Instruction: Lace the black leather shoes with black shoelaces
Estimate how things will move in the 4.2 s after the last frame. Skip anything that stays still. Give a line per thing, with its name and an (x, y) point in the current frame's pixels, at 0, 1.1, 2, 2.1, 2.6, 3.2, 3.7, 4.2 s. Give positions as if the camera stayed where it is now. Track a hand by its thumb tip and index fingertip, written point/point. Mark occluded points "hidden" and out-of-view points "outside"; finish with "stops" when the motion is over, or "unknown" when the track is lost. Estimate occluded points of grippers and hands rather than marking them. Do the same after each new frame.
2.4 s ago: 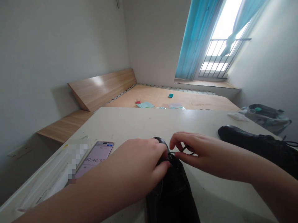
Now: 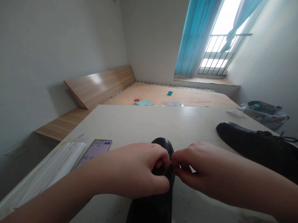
black leather shoe: (154, 201) (153, 201) (151, 198) (150, 198) (150, 195) (151, 195) (150, 202) (152, 194)
black shoelace: (171, 165) (170, 166) (165, 164) (165, 163) (161, 162) (162, 163) (164, 164) (166, 168)
left hand: (162, 182)/(161, 179) (161, 183)/(158, 181) (161, 176)/(154, 177) (161, 175)/(153, 176) (156, 171)/(147, 176) (157, 174)/(146, 177) (157, 177)/(148, 182) (157, 174)/(149, 178)
right hand: (181, 170)/(186, 181) (181, 175)/(184, 186) (173, 170)/(178, 181) (173, 170)/(178, 181) (171, 169)/(174, 181) (171, 168)/(175, 179) (173, 173)/(175, 185) (177, 175)/(178, 186)

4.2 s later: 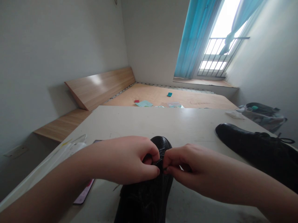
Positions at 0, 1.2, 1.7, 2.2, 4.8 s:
black leather shoe: (148, 189) (152, 198) (154, 172) stops
black shoelace: (162, 165) (168, 164) (169, 151) (167, 165) (197, 123)
left hand: (153, 171)/(146, 174) (160, 176)/(159, 182) (164, 149)/(159, 153) (173, 134)/(184, 116) (197, 122)/(185, 147)
right hand: (172, 171)/(173, 182) (176, 175)/(181, 184) (162, 148)/(159, 160) unknown

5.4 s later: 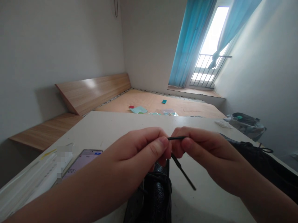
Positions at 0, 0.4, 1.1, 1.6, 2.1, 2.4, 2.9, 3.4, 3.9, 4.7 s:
black shoelace: (172, 152) (169, 152) (163, 154) (173, 164) (168, 157) (175, 156) (170, 149) (168, 149) (159, 144) (154, 176)
left hand: (171, 138)/(171, 161) (170, 137)/(168, 166) (160, 140)/(153, 163) (166, 165)/(165, 182) (164, 156)/(161, 171) (167, 155)/(170, 178) (168, 148)/(173, 156) (169, 138)/(168, 155) (158, 131)/(162, 146) (131, 175)/(122, 191)
right hand: (178, 139)/(178, 160) (164, 159)/(164, 166) (181, 165)/(192, 176) (154, 170)/(164, 174) (156, 171)/(157, 168) (162, 172)/(163, 172) (165, 146)/(171, 171) (171, 140)/(166, 173) (170, 143)/(167, 156) (172, 159)/(162, 154)

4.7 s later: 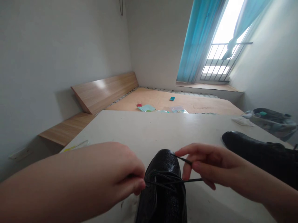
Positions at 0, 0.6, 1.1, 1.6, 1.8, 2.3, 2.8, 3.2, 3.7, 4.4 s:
black leather shoe: (163, 189) (163, 189) (163, 189) (163, 189) (163, 189) (183, 196) (181, 189) (184, 200) (187, 202) (176, 194)
black shoelace: (168, 182) (155, 178) (152, 178) (177, 158) (168, 173) (190, 185) (188, 180) (189, 178) (191, 176) (196, 155)
left hand: (143, 180)/(134, 196) (141, 182)/(126, 203) (137, 189)/(130, 212) (165, 145)/(169, 168) (154, 133)/(160, 118) (197, 216)/(189, 210) (190, 195)/(187, 199) (190, 183)/(188, 191) (189, 187)/(192, 197) (191, 148)/(195, 167)
right hand: (189, 163)/(175, 157) (171, 196)/(158, 194) (161, 195)/(158, 202) (174, 145)/(186, 166) (174, 174)/(188, 171) (197, 181)/(198, 190) (201, 189)/(196, 198) (197, 185)/(199, 191) (196, 186)/(197, 187) (198, 154)/(199, 186)

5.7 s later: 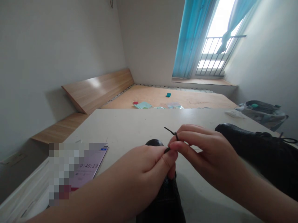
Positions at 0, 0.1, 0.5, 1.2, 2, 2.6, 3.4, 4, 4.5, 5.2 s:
black leather shoe: (165, 191) (165, 191) (165, 191) (165, 191) (161, 186) stops
black shoelace: (170, 145) (169, 148) (162, 156) (166, 152) (163, 164) (163, 161) (161, 163) (159, 168) (158, 172) (165, 171)
left hand: (178, 151)/(172, 177) (170, 141)/(169, 167) (166, 138)/(163, 160) (160, 147)/(159, 174) (154, 173)/(152, 176) (158, 168)/(151, 174) (155, 160)/(147, 176) (152, 170)/(139, 186) (145, 178)/(134, 202) (154, 173)/(151, 189)
right hand: (170, 141)/(172, 156) (171, 139)/(185, 161) (161, 168)/(168, 173) (173, 128)/(168, 145) (165, 174)/(183, 182) (165, 159)/(169, 168) (166, 158)/(156, 157) (165, 171)/(171, 174) (174, 176)/(185, 188) (178, 171)/(192, 188)

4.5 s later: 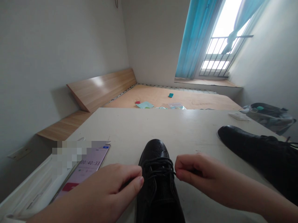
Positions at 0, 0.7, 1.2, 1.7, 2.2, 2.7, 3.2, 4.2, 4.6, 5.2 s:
black shoelace: (159, 171) (166, 170) (167, 168) (169, 168) (167, 165) (164, 161) (162, 161) (163, 166) stops
left hand: (147, 176)/(135, 199) (155, 171)/(152, 187) (162, 172)/(164, 168) (170, 167)/(160, 166) (167, 163)/(169, 162) (167, 165)/(166, 178) (165, 161)/(167, 171) (165, 168)/(165, 166) (161, 166)/(161, 165) (160, 167)/(160, 168)
right hand: (175, 175)/(186, 188) (179, 171)/(193, 188) (173, 174)/(169, 176) (172, 172)/(176, 177) (173, 166)/(172, 166) (173, 165)/(172, 175) (168, 161)/(166, 168) (161, 179)/(165, 173) (163, 173)/(161, 171) (167, 173)/(162, 174)

